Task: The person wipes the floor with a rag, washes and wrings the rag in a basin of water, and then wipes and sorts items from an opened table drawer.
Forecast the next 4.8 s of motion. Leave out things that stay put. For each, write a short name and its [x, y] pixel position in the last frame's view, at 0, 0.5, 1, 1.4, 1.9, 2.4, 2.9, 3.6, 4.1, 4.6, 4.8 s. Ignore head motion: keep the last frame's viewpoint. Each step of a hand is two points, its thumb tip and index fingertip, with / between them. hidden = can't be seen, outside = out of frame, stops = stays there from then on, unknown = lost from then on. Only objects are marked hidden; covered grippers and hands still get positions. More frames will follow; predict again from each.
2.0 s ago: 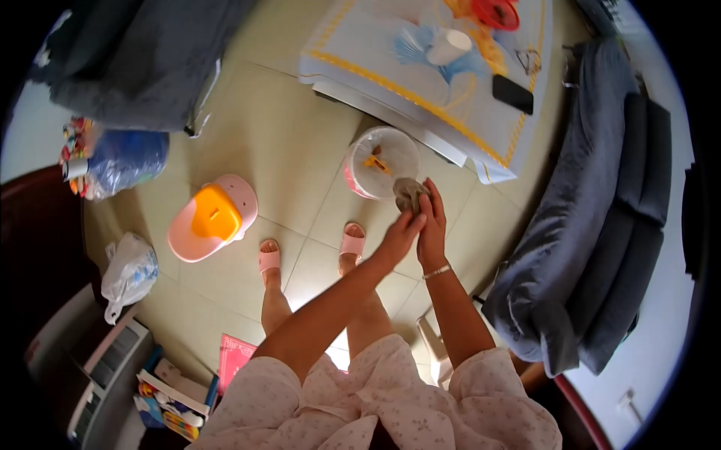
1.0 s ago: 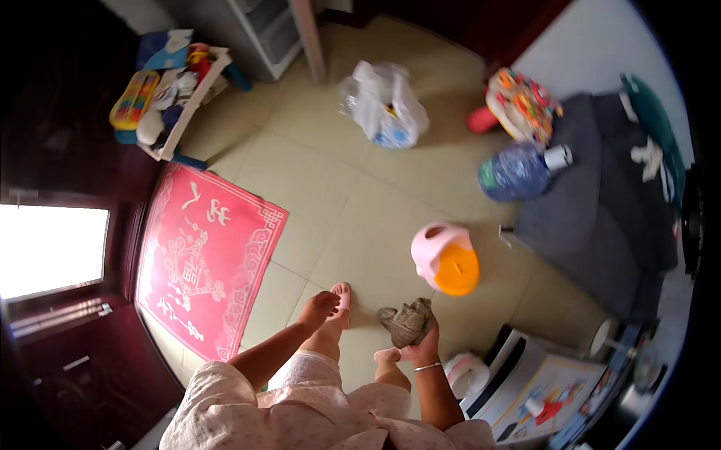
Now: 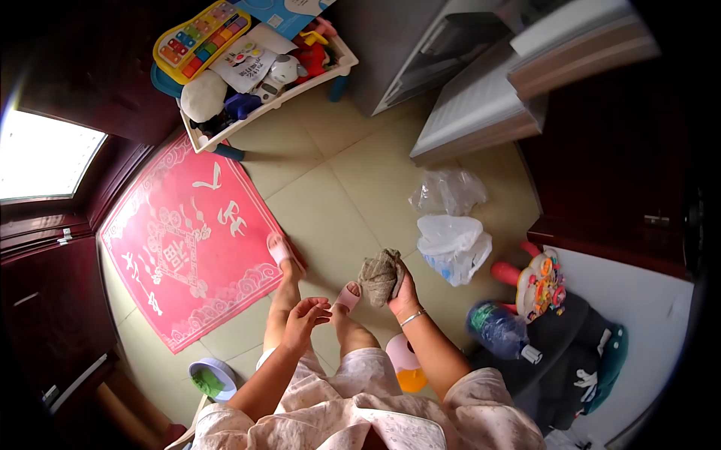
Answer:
gray-brown rag: [381, 277] [355, 205] [367, 137] [317, 160] [328, 121] [293, 170] [336, 184] stops
white plastic bag of toys: [454, 247] [454, 247] [454, 247] [454, 247] [454, 247] [454, 247] [454, 247] [445, 247] [428, 251] [434, 231] [415, 203]
left hand: [321, 305]/[325, 303] [295, 222]/[300, 223] [304, 195]/[307, 185] [311, 185]/[317, 173] [288, 177]/[292, 161] [283, 178]/[286, 166] [273, 189]/[267, 187] [327, 168]/[329, 157] [342, 172]/[343, 167] [348, 173]/[353, 166] [345, 176]/[349, 167]
right hand: [397, 258]/[385, 255] [361, 182]/[357, 183] [362, 125]/[364, 124] [313, 163]/[306, 159] [309, 122]/[307, 113] [288, 176]/[284, 179] [343, 184]/[335, 186] [460, 241]/[491, 242] [443, 258]/[446, 260] [468, 231]/[467, 228] [440, 197]/[439, 188]

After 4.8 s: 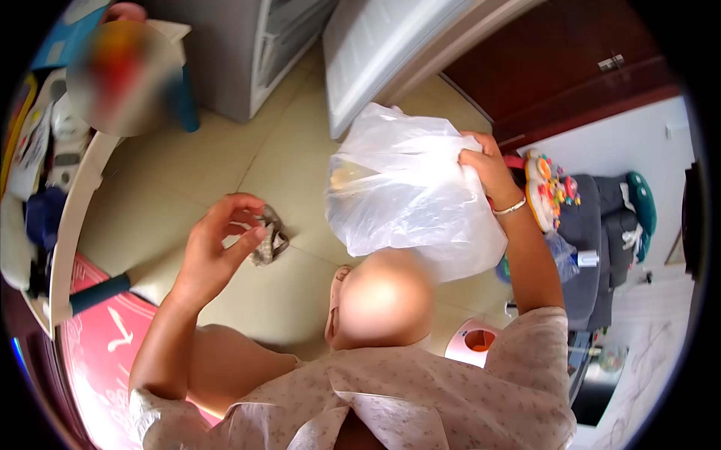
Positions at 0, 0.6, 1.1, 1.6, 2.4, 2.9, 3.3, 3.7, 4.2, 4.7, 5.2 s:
white plastic bag of toys: [411, 193] [197, 256] [120, 282] [124, 313] [169, 293] [175, 280] [198, 272] [194, 253] [149, 269] [119, 209] [108, 197]
left hand: [263, 232]/[260, 207] [189, 318]/[143, 255] [89, 304]/[97, 287] [112, 349]/[104, 310] [72, 403]/[66, 383] [175, 329]/[138, 289] [180, 299]/[181, 296] [164, 292]/[151, 272] [148, 269]/[133, 249] [90, 216]/[88, 214] [89, 186]/[82, 184]
right hand: [459, 156]/[444, 144] [144, 208]/[151, 205] [140, 220]/[150, 204] [135, 255]/[102, 252] [159, 229]/[152, 224] [167, 233]/[160, 209] [190, 279]/[215, 259] [187, 257]/[184, 244] [141, 279]/[134, 270] [216, 210]/[212, 187] [259, 267]/[251, 233]

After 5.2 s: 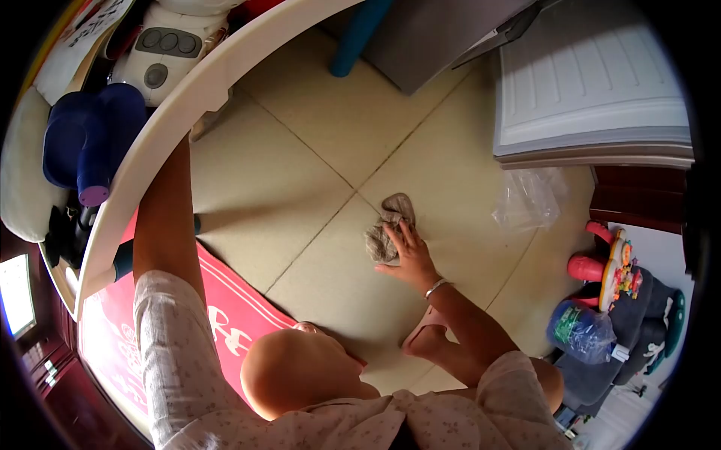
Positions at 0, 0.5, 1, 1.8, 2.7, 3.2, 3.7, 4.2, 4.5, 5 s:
gray-brown rag: [389, 229] [398, 150] [326, 199] [316, 242] [345, 153] [355, 162] [387, 159] [340, 251] [348, 247] [375, 228]
left hand: [181, 100]/[169, 94] [211, 189]/[182, 172] [240, 239]/[224, 221] [211, 258]/[200, 247] [257, 251]/[254, 235] [269, 252]/[268, 241] [285, 249]/[285, 239] [281, 250]/[280, 240] [283, 247]/[283, 237] [265, 238]/[265, 228]
right hand: [381, 266]/[388, 227] [402, 164]/[410, 144] [344, 211]/[325, 210] [322, 255]/[302, 259] [369, 153]/[345, 148] [376, 188]/[364, 189] [401, 133]/[399, 121] [333, 243]/[319, 228] [340, 246]/[330, 225] [376, 234]/[370, 220]

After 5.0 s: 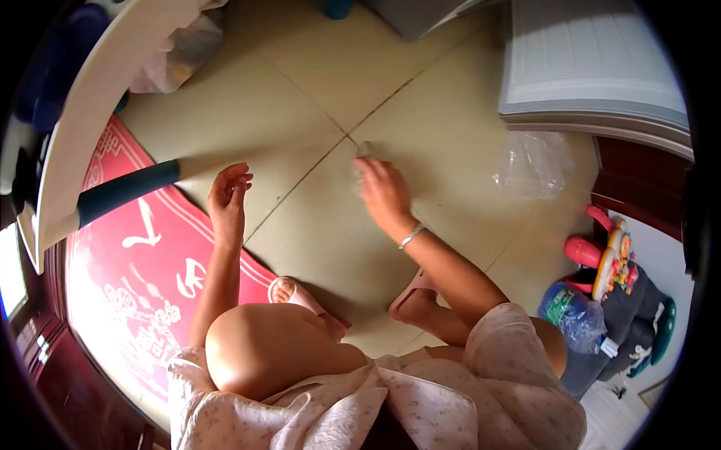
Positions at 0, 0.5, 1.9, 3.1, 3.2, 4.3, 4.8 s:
gray-brown rag: [365, 171] [327, 168] [452, 221] stops
clear plastic bag: [534, 164] [534, 164] [562, 191] [467, 119] [471, 100] [349, 153] [221, 42]
left hand: [242, 178]/[243, 167] [251, 189]/[253, 178] [467, 193]/[475, 180] [511, 111]/[465, 112] [557, 126]/[500, 113] [358, 174]/[344, 142] [176, 29]/[177, 25]
right hand: [366, 178]/[360, 162] [327, 198]/[317, 172] [600, 201]/[600, 201] [538, 220]/[526, 105] [512, 194]/[511, 90] [394, 198]/[371, 157] [485, 178]/[467, 165]

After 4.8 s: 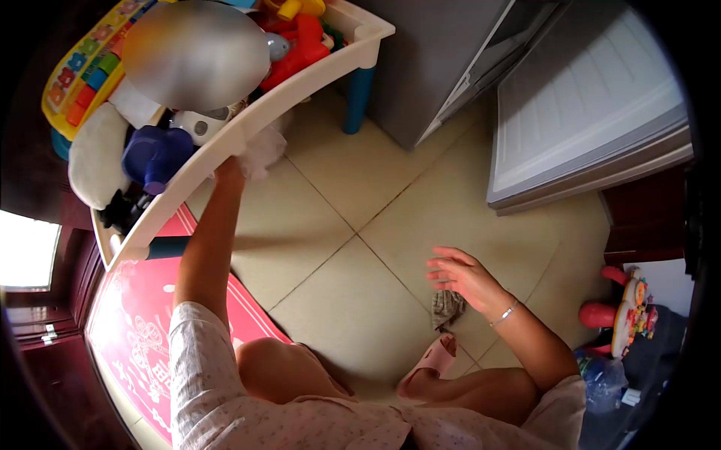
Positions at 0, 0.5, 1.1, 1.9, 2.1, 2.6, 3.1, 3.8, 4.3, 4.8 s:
gray-brown rag: [447, 307] [447, 307] [447, 307] [447, 307] [448, 301] [392, 200] [396, 235] [420, 281] [508, 306] [535, 299]
left hand: [228, 138]/[229, 133] [183, 129]/[180, 128] [190, 136]/[187, 137] [257, 202]/[246, 187] [293, 242]/[288, 224] [309, 277]/[305, 245] unknown
right hand: [443, 261]/[435, 253] [462, 291]/[453, 289] [452, 289]/[446, 289] [450, 303]/[460, 270] [435, 300]/[452, 271] [399, 202]/[392, 182] [406, 241]/[394, 236] [398, 292]/[404, 271] [521, 300]/[518, 291] [544, 303]/[546, 297]

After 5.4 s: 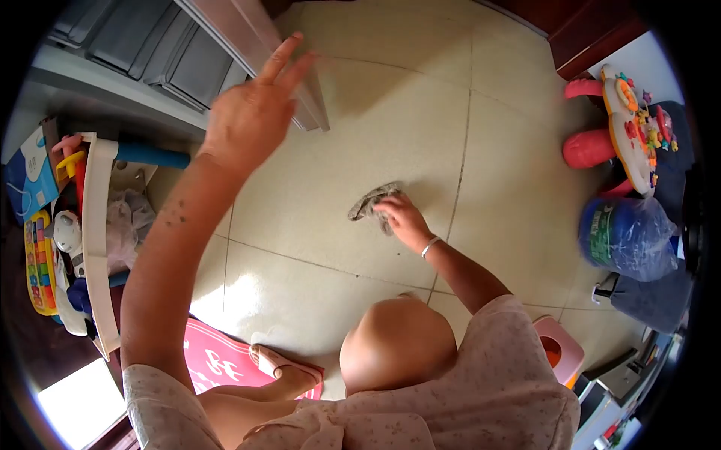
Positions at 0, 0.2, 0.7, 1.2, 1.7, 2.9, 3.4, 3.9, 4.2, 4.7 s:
gray-brown rag: [376, 206] [389, 155] [312, 113] [337, 148] [318, 240] [340, 179] [339, 169] [367, 215] [370, 258] [348, 276]
refrigerator door: [265, 51] [241, 53] [231, 79] [263, 107] stops
left hand: [281, 108]/[305, 65] [269, 99]/[287, 64] [228, 119]/[237, 78] [228, 189]/[230, 159] [291, 267]/[289, 247] [300, 174]/[302, 174] [322, 193]/[329, 170] [342, 235]/[353, 220] [348, 276]/[356, 261] [353, 302]/[342, 282]
right hand: [393, 213]/[380, 204] [403, 156]/[397, 140] [330, 132]/[317, 128] [353, 150]/[341, 143] [334, 236]/[320, 241] [374, 164]/[366, 142] [370, 167]/[352, 161] [401, 211]/[381, 208] [395, 264]/[380, 254] [360, 290]/[351, 278]

